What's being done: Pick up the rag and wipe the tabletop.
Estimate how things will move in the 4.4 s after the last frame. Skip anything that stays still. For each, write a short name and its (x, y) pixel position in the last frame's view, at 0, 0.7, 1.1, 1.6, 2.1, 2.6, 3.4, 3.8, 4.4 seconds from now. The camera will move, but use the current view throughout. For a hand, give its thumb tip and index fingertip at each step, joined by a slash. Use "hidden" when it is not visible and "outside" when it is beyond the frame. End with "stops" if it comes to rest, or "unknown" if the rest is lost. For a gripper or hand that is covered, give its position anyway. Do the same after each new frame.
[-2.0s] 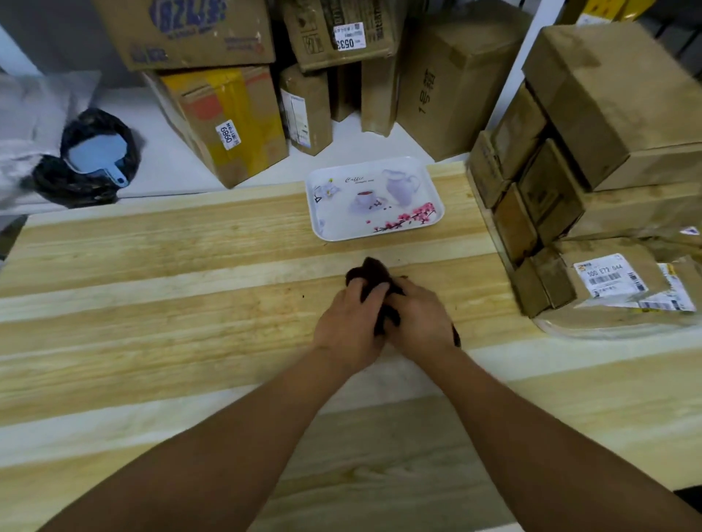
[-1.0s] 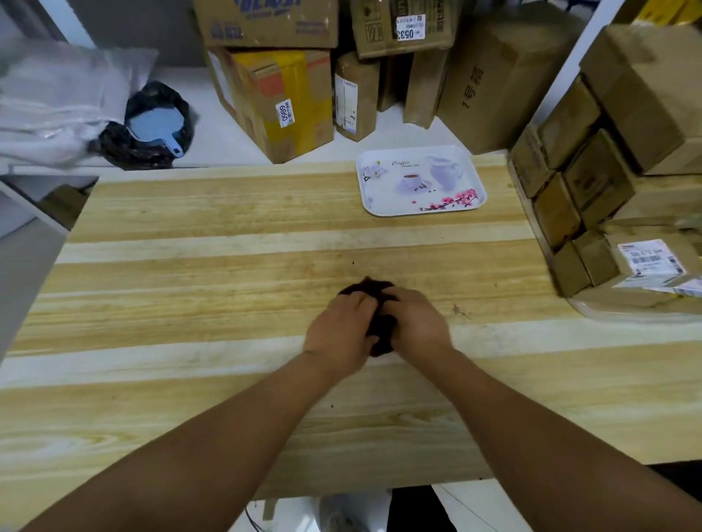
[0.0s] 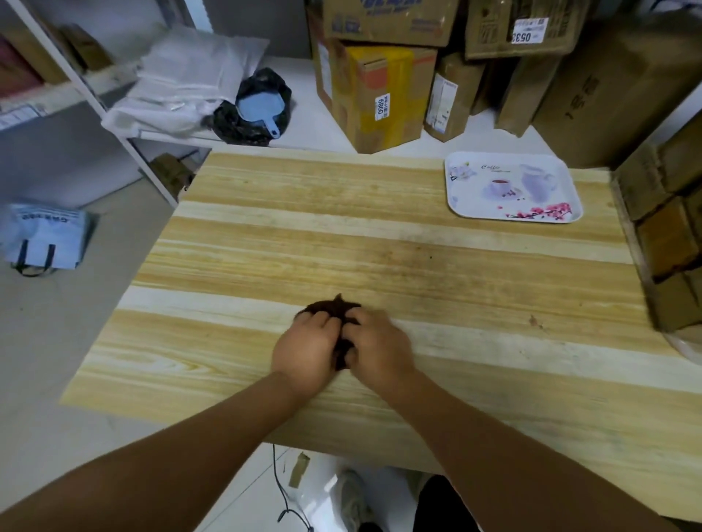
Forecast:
dark brown rag: (337, 324) (252, 339) (297, 356) (488, 371) (473, 376) (551, 377) (423, 309) (313, 315) (390, 285)
left hand: (343, 358)/(336, 340) (241, 376)/(247, 349) (293, 400)/(297, 374) (474, 404)/(481, 371) (452, 417)/(463, 383) (530, 403)/(539, 379) (412, 335)/(423, 302) (304, 349)/(312, 331) (386, 308)/(389, 273)
right hand: (349, 344)/(338, 328) (248, 379)/(248, 347) (309, 386)/(301, 366) (500, 417)/(489, 392) (498, 409)/(478, 380) (561, 413)/(549, 396) (443, 338)/(425, 318) (324, 343)/(314, 326) (404, 299)/(394, 289)

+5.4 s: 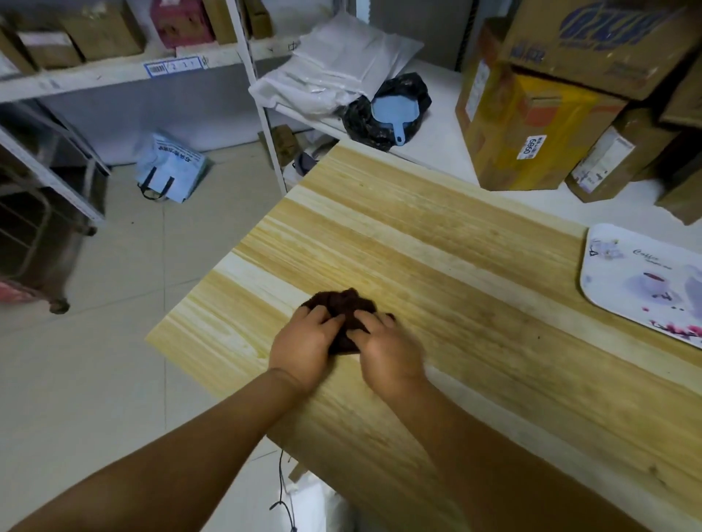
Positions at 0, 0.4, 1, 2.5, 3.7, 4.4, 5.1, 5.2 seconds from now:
dark brown rag: (342, 315) (393, 288) (417, 227) (496, 219) (475, 296) (431, 309) (601, 330) (568, 309)
left hand: (327, 352)/(340, 323) (374, 321)/(389, 297) (414, 246)/(412, 237) (489, 232)/(495, 222) (460, 311)/(461, 307) (414, 333)/(427, 314) (582, 338)/(588, 329) (546, 310)/(551, 302)
right hand: (367, 346)/(347, 328) (412, 334)/(400, 312) (430, 250)/(421, 240) (511, 245)/(501, 233) (473, 322)/(469, 325) (443, 338)/(432, 327) (575, 346)/(583, 336) (536, 331)/(545, 310)

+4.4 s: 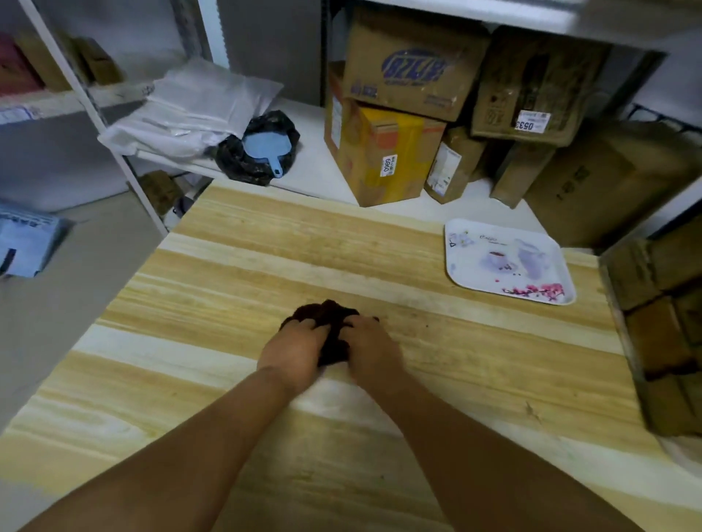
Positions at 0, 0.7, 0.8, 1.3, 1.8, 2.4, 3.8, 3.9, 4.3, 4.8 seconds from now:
dark brown rag: (331, 327) (469, 306) (442, 295) (493, 322) (468, 310) (495, 287) (547, 332) (503, 336) (516, 336) (542, 351)
white printed tray: (509, 262) (509, 262) (509, 262) (506, 263) (521, 252) (515, 251) (512, 261) (510, 264) (516, 286) (542, 286)
left hand: (319, 355)/(329, 332) (456, 317)/(460, 308) (426, 300)/(429, 293) (471, 263)/(449, 263) (467, 251)/(463, 255) (467, 245)/(455, 248) (463, 266)/(459, 272) (467, 266)/(456, 270) (468, 278)/(451, 287) (496, 304)/(477, 300)
right hand: (348, 350)/(337, 344) (453, 325)/(459, 315) (422, 321)/(427, 301) (505, 343)/(512, 340) (455, 335)/(448, 312) (489, 305)/(480, 292) (530, 350)/(535, 329) (488, 370)/(488, 346) (507, 379)/(498, 352) (551, 379)/(536, 352)

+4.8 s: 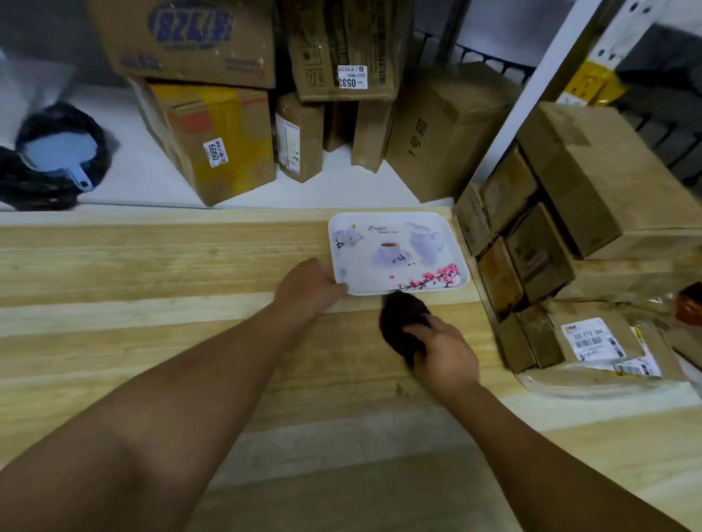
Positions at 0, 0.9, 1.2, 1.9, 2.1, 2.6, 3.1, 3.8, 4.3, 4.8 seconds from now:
dark brown rag: (404, 324) (339, 375) (310, 385) (446, 387) (407, 416) (277, 475) (482, 465) (577, 445) (326, 471) outside
left hand: (349, 289)/(332, 289) (331, 393)/(330, 380) (298, 400)/(295, 389) (435, 404)/(431, 392) (394, 438)/(392, 425) (264, 512)/(270, 463) (469, 504)/(473, 467) (546, 471)/(557, 443) (270, 517)/(292, 503) outside
right hand: (415, 351)/(399, 326) (335, 397)/(327, 386) (314, 419)/(292, 387) (439, 417)/(427, 390) (403, 453)/(386, 414) (279, 522)/(260, 459) (474, 530)/(468, 492) (573, 504)/(562, 468) (315, 523)/(304, 484) outside

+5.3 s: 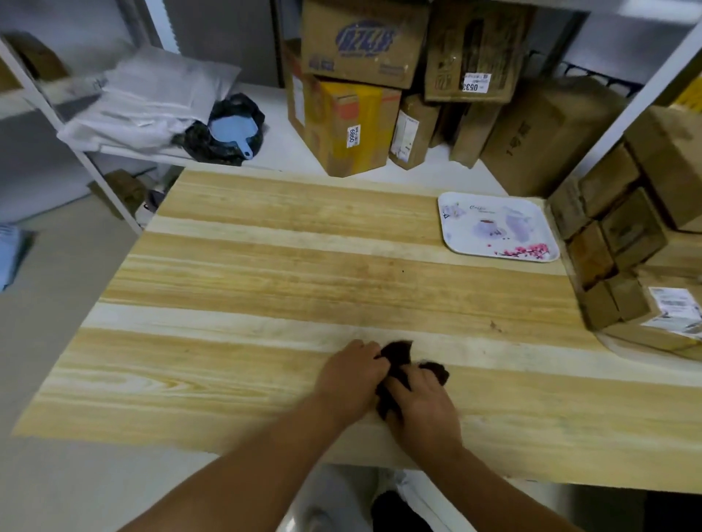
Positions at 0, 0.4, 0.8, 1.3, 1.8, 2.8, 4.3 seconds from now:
dark brown rag: (400, 371) (330, 305) (437, 265) (362, 296) (383, 302) (239, 401) (475, 262)
left hand: (372, 373)/(378, 362) (306, 335)/(310, 306) (319, 284)/(304, 261) (302, 290)/(300, 264) (316, 290)/(310, 292) (250, 339)/(260, 311) (460, 267)/(463, 247)
right hand: (392, 414)/(381, 385) (340, 331)/(323, 320) (434, 284)/(439, 264) (377, 336)/(361, 312) (371, 325)/(368, 307) (251, 443)/(234, 419) (487, 270)/(482, 227)

